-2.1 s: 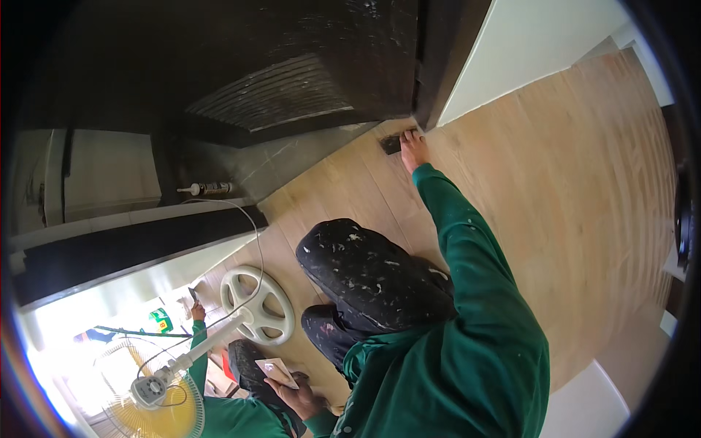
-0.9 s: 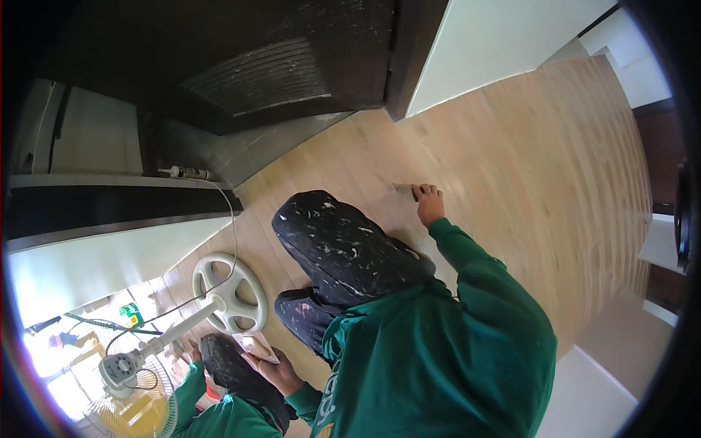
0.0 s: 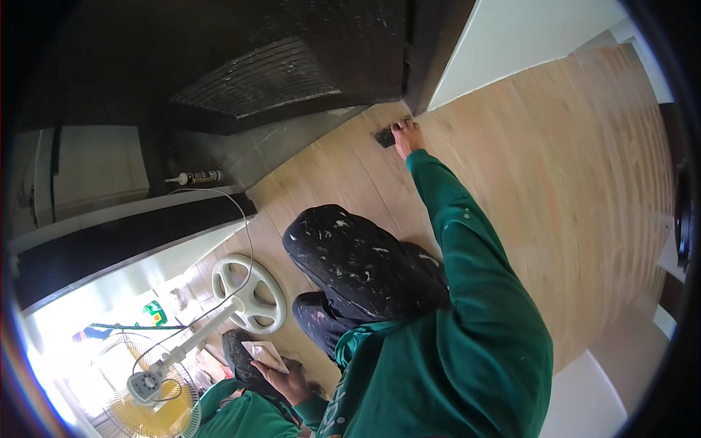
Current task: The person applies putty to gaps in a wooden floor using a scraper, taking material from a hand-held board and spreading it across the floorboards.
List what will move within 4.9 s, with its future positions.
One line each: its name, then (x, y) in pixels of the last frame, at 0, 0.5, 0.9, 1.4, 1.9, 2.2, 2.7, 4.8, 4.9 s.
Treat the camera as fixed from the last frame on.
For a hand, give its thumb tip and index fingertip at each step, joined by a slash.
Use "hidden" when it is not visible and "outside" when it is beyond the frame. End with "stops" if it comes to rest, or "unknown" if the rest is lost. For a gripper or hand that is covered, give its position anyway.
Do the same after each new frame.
gray metal scraper blade: (387, 136) (423, 192) (427, 190) (386, 146) (372, 125) (397, 145) (423, 194) outside outside
metal plate with tan putty: (265, 356) (268, 349) (270, 357) (262, 356) (259, 361) (264, 353) (264, 351) (90, 236) (65, 252)
left hand: (279, 359)/(253, 354) (263, 354)/(261, 343) (280, 360)/(262, 355) (278, 360)/(247, 358) (275, 365)/(246, 359) (281, 359)/(249, 355) (245, 360)/(247, 342) (63, 198)/(84, 193) (52, 217)/(65, 248)
right hand: (399, 135)/(395, 126) (435, 196)/(432, 184) (440, 196)/(435, 181) (401, 144)/(392, 131) (384, 120)/(383, 111) (410, 139)/(411, 131) (435, 194)/(437, 192) outside outside

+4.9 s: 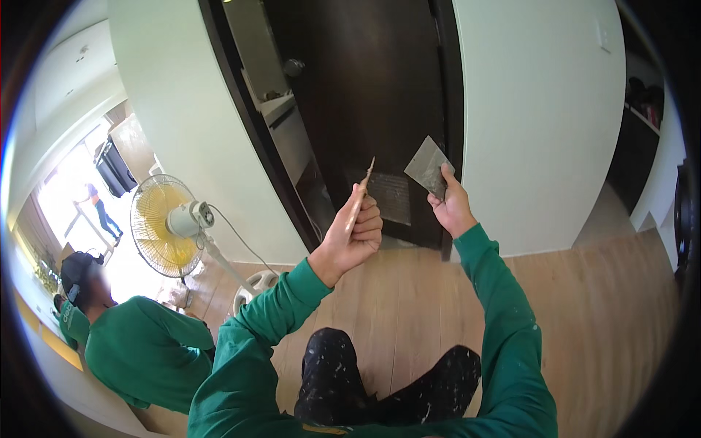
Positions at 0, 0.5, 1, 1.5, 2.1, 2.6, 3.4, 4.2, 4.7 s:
gray metal scraper blade: (429, 166) (422, 187) (401, 217) (394, 243) (415, 276) (415, 240) (399, 219) (417, 277) (404, 262)
metal plate with tan putty: (359, 199) (369, 223) (356, 231) (373, 239) (386, 245) (382, 251) (366, 242) (336, 241) (305, 249)
left hand: (361, 186)/(372, 202) (384, 228)/(374, 233) (380, 235)/(369, 241) (363, 252)/(375, 252) (355, 236)/(374, 240) (378, 234)/(379, 250) (362, 215)/(381, 227) (317, 231)/(330, 231) (293, 239)/(301, 237)
right hand: (448, 165)/(438, 168) (442, 184)/(425, 181) (419, 214)/(405, 211) (408, 236)/(395, 236) (428, 277)/(425, 275) (420, 245)/(429, 239) (405, 232)/(390, 224) (421, 275)/(419, 273) (403, 267)/(405, 263)

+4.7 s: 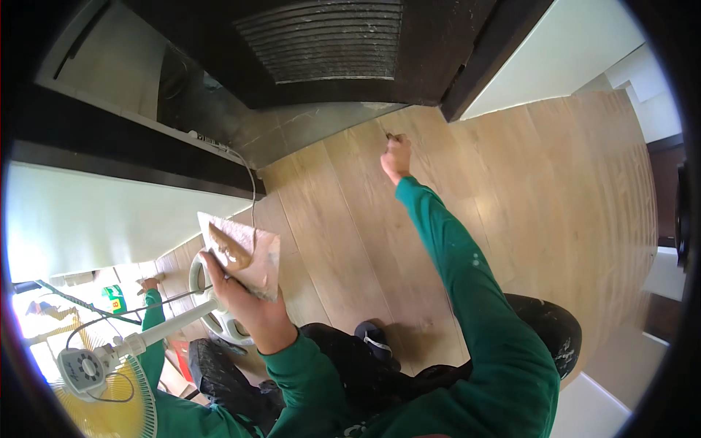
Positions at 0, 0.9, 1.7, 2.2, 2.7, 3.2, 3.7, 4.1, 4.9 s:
gray metal scraper blade: (390, 137) (385, 138) (392, 186) (413, 202) (424, 172) (408, 202) (403, 126) (384, 127) (386, 124)
metal plate with tan putty: (242, 254) (230, 264) (266, 219) (289, 207) (338, 196) (360, 219) (292, 256) (268, 276) (250, 285)
left hand: (205, 255)/(215, 229) (198, 264)/(207, 241) (232, 217)/(245, 198) (250, 198)/(265, 182) (285, 175)/(317, 168) (316, 178)/(351, 176) (232, 236)/(254, 220) (211, 264)/(222, 245) (198, 279)/(208, 255)
right hand: (392, 146)/(390, 138) (385, 148)/(390, 141) (396, 201)/(403, 185) (409, 220)/(418, 202) (424, 189)/(414, 164) (414, 203)/(389, 202) (414, 132)/(405, 124) (397, 127)/(388, 122) (398, 125)/(388, 117)

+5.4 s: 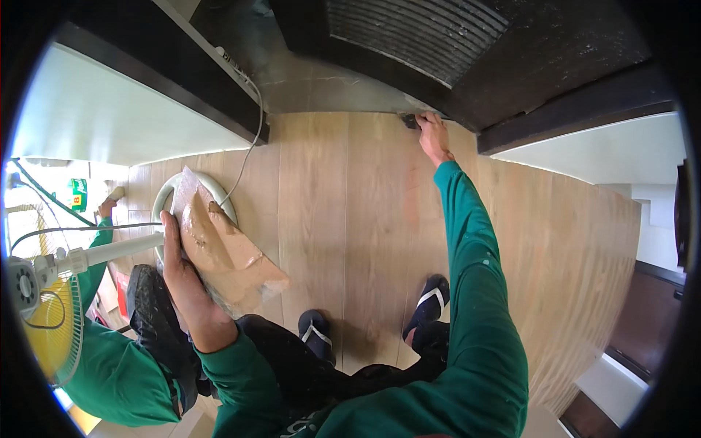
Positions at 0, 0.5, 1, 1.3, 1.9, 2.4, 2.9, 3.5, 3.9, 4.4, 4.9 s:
gray metal scraper blade: (411, 120) (409, 128) (414, 212) (419, 244) (428, 142) (413, 136) (415, 235) (497, 264) (513, 286) (436, 233) (439, 236)
metal plate with tan putty: (222, 243) (223, 247) (314, 181) (363, 171) (282, 189) (239, 204) (333, 167) (422, 212) (473, 244) (372, 156) (370, 162)
left hand: (165, 219)/(189, 197) (168, 217)/(190, 195) (258, 147)/(289, 138) (311, 130)/(343, 132) (221, 160)/(256, 146) (183, 184)/(207, 165) (279, 131)/(313, 129) (389, 213)/(400, 193) (459, 253)/(468, 225) (323, 145)/(345, 136) (321, 147)/(348, 137)
right hand: (424, 129)/(418, 120) (424, 133)/(417, 125) (426, 215)/(420, 205) (429, 247)/(423, 237) (439, 151)/(432, 141) (423, 142)/(414, 133) (424, 238)/(417, 229) (523, 256)/(505, 244) (538, 275)/(523, 266) (446, 244)/(441, 227) (443, 244)/(438, 229)

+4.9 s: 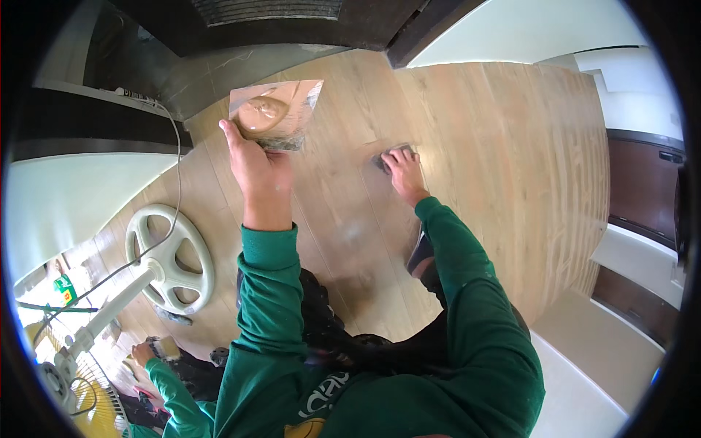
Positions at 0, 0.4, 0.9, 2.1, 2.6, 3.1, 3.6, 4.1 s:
gray metal scraper blade: (388, 160) (401, 155) (414, 142) (399, 137) (411, 138) (340, 179) (398, 144) (418, 106)
metal plate with tan putty: (273, 114) (280, 116) (318, 124) (302, 122) (295, 118) (293, 118) (334, 136) (338, 143)
left hand: (223, 122)/(245, 102) (226, 115)/(253, 98) (263, 101)/(300, 93) (231, 104)/(265, 93) (224, 106)/(259, 91) (222, 109)/(258, 93) (280, 97)/(322, 99) (294, 98)/(312, 114)
right hand: (395, 166)/(384, 153) (409, 163)/(399, 150) (425, 156)/(417, 139) (396, 154)/(400, 146) (404, 150)/(405, 144) (349, 188)/(349, 180) (401, 161)/(383, 136) (424, 132)/(399, 117)

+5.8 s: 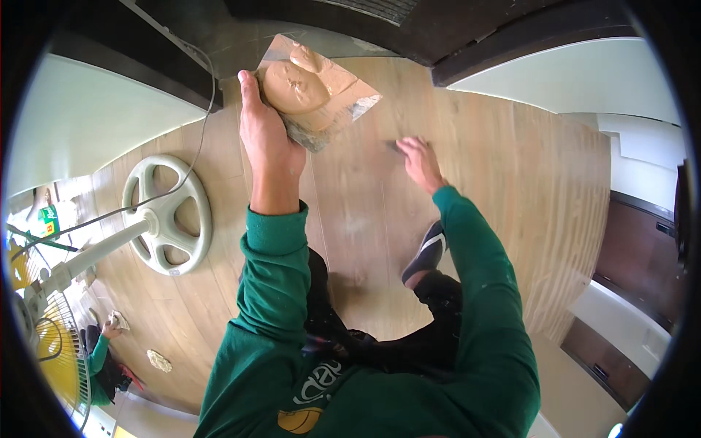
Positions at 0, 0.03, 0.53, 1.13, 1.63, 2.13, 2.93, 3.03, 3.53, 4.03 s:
gray metal scraper blade: (395, 147) (393, 137) (383, 166) (471, 230) (494, 327) (489, 359) (448, 192) (439, 174) (434, 196) (413, 230)
metal plate with tan putty: (312, 91) (312, 91) (313, 94) (468, 149) (506, 264) (494, 347) (370, 145) (337, 159) (367, 133) (401, 141)
left hand: (242, 71)/(278, 62) (241, 72)/(276, 62) (244, 72)/(280, 64) (441, 106)/(453, 110) (508, 249)/(507, 238) (472, 362)/(494, 346) (325, 146)/(362, 142) (295, 163)/(338, 156) (320, 142)/(351, 129) (369, 145)/(390, 135)
right hand: (410, 158)/(400, 147) (408, 147)/(398, 135) (388, 168)/(382, 159) (470, 233)/(469, 230) (505, 332)/(502, 320) (497, 359)/(496, 351) (443, 202)/(447, 192) (434, 189)/(440, 179) (424, 211)/(433, 202) (413, 241)/(425, 232)

